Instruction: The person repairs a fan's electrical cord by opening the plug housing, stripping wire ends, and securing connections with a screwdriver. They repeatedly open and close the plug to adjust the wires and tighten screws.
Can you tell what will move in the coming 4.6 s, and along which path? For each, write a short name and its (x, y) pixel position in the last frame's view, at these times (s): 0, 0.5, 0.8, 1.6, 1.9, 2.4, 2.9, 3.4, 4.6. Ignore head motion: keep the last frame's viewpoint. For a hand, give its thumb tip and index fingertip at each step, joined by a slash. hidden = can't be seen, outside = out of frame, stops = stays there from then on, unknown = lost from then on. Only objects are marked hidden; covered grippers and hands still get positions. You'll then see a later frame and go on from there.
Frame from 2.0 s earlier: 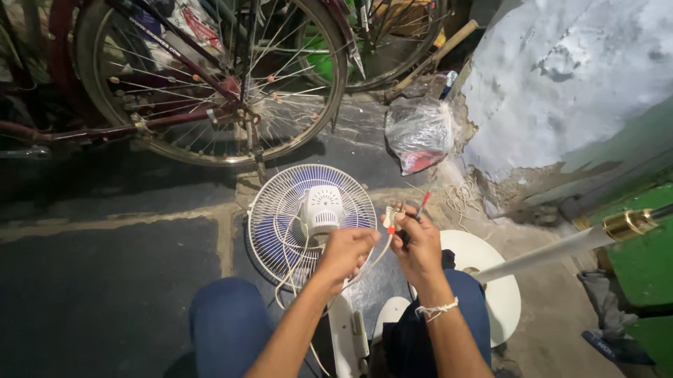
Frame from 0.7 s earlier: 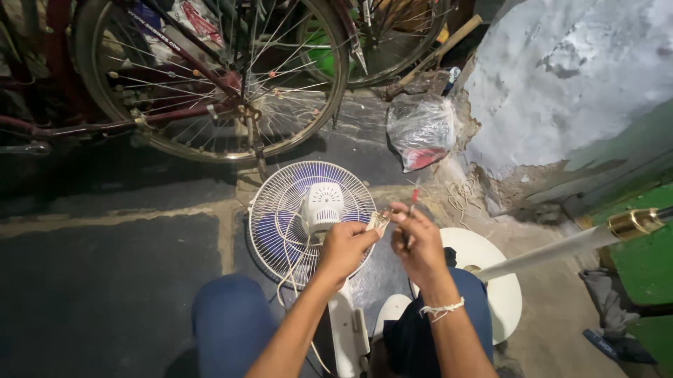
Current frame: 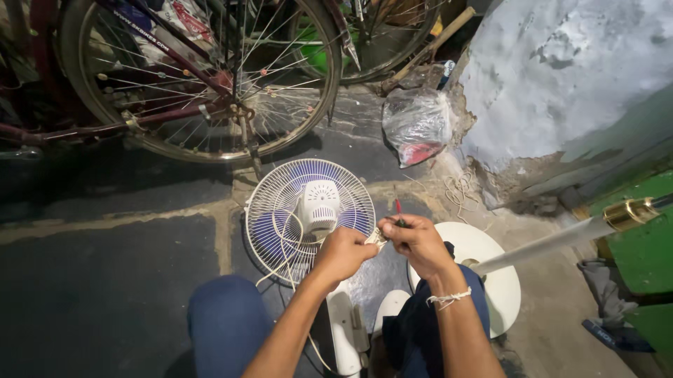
white electrical plug with cord: (376, 237) (376, 236) (373, 235) (345, 229) (320, 223) (292, 239) (313, 237) (366, 226) (378, 230)
small screwdriver with red and black handle: (400, 216) (403, 214) (400, 214) (408, 280) (409, 290) (388, 262) stops
left hand: (376, 250)/(365, 257) (377, 243)/(365, 255) (372, 243)/(363, 252) (342, 232)/(337, 247) (316, 229)/(317, 242) (286, 251)/(294, 260) (308, 247)/(315, 254) (365, 231)/(363, 247) (381, 234)/(370, 244)
right hand: (387, 226)/(381, 226) (385, 225)/(380, 226) (382, 226)/(377, 224) (425, 264)/(425, 264) (404, 302)/(407, 298) (413, 246)/(414, 245) (415, 240)/(415, 243) (415, 241)/(410, 232) (392, 222)/(382, 219)

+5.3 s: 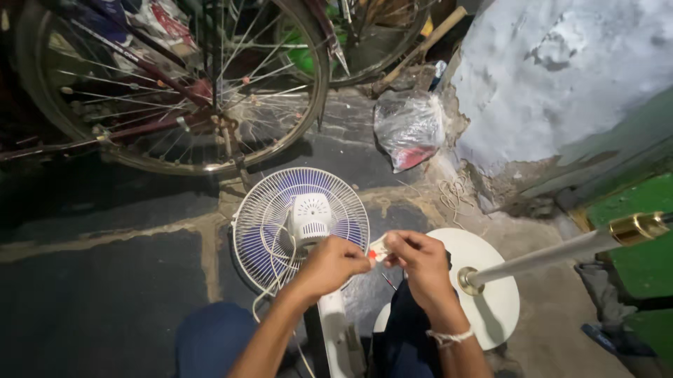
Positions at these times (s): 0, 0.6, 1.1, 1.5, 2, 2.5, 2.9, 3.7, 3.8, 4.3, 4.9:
white electrical plug with cord: (379, 250) (372, 250) (366, 246) (362, 246) (365, 245) (363, 247) (363, 245) (365, 244) (364, 244) (360, 247) (352, 251)
left hand: (368, 267)/(365, 271) (368, 257)/(366, 267) (364, 254)/(361, 261) (361, 255)/(362, 260) (364, 253)/(363, 262) (362, 257)/(363, 259) (360, 253)/(360, 257) (365, 253)/(364, 258) (365, 253)/(363, 257) (355, 256)/(355, 258) (348, 259)/(346, 263)
right hand: (391, 237)/(383, 237) (384, 240)/(375, 240) (387, 240)/(374, 239) (379, 243)/(368, 241) (380, 240)/(369, 239) (376, 244)/(368, 238) (376, 241)/(367, 234) (375, 235)/(368, 236) (374, 236)/(368, 238) (368, 237)/(362, 240) (360, 240)/(353, 242)

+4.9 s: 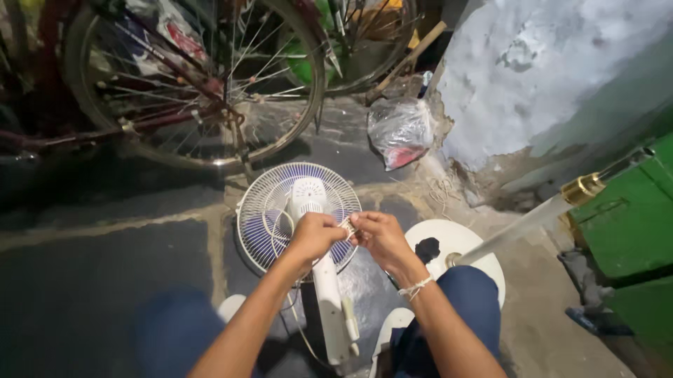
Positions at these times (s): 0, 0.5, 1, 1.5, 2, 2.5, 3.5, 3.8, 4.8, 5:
white electrical plug with cord: (348, 227) (341, 230) (348, 233) (350, 229) (347, 229) (339, 224) (339, 223) stops
left hand: (345, 234)/(343, 238) (337, 238)/(336, 242) (344, 240)/(343, 244) (344, 236)/(346, 239) (346, 235)/(346, 241) (338, 231)/(338, 236) (339, 227)/(337, 230) stops
right hand: (355, 217)/(348, 219) (347, 221)/(343, 224) (356, 224)/(349, 226) (362, 219)/(352, 224) (359, 222)/(349, 223) (362, 222)/(352, 222) (374, 222)/(368, 223) (354, 239)/(351, 240) (332, 251)/(328, 251) (337, 246)/(332, 251)

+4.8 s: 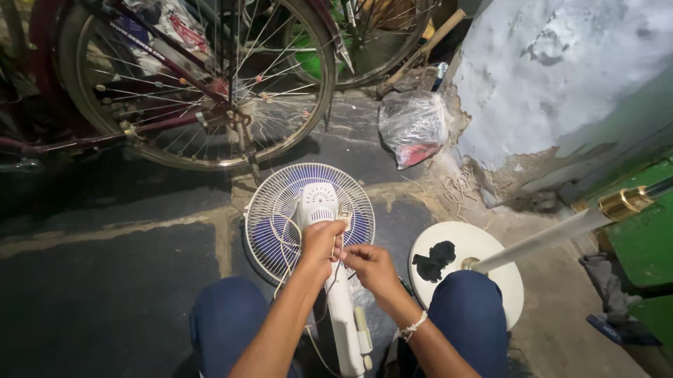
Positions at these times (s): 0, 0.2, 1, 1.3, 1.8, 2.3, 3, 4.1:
white electrical plug with cord: (344, 219) (344, 219) (342, 217) (344, 219) (346, 220) (347, 221) (342, 223) (281, 233)
cream plastic plug cover: hidden hidden hidden hidden (351, 247) (353, 251) (345, 250) (326, 227)
left hand: (344, 222)/(340, 231) (346, 223)/(342, 232) (345, 221)/(341, 229) (345, 223)/(342, 227) (346, 224)/(342, 230) (349, 224)/(348, 234) (342, 225)/(344, 231) (280, 233)/(281, 242)
right hand: (342, 253)/(337, 253) (347, 248)/(341, 252) (354, 246)/(351, 244) (339, 261)/(342, 254) (363, 249)/(362, 250) (364, 254)/(365, 259) (356, 251)/(350, 244) (337, 220)/(334, 225)

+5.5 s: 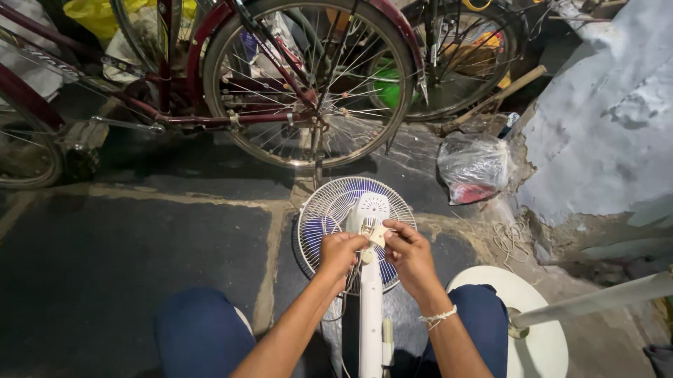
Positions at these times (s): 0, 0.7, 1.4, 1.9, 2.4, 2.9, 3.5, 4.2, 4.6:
white electrical plug with cord: (365, 232) (355, 225) (364, 228) (368, 231) (371, 232) (373, 234) (375, 237) stops
left hand: (366, 240)/(366, 245) (357, 229)/(356, 237) (365, 233)/(365, 242) (369, 236)/(370, 243) (371, 238)/(373, 246) (372, 240)/(374, 249) (375, 242)/(373, 252) (375, 247)/(374, 252) (372, 249)/(372, 251)
right hand: (388, 235)/(385, 226) (401, 239)/(400, 232) (387, 242)/(386, 239) (385, 242)/(383, 239) (388, 240)/(382, 238) (385, 241)/(378, 237) (386, 244)/(377, 236) (386, 245)/(378, 243) (385, 245)/(380, 246)

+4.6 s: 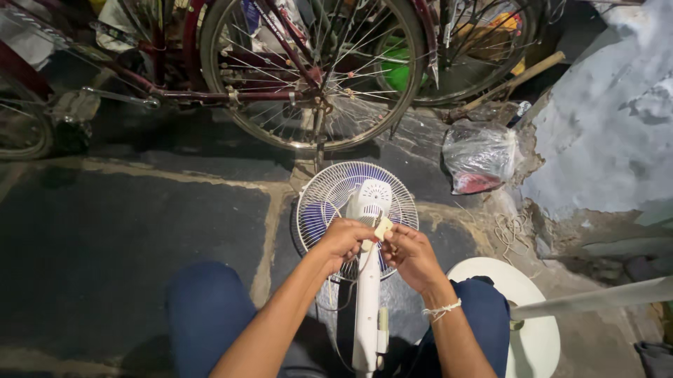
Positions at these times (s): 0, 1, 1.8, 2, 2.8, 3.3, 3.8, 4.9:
right hand: (389, 233)/(384, 234) (391, 230)/(387, 234) (389, 231)/(387, 231) (390, 232)/(397, 222) (393, 232)/(394, 222) stops

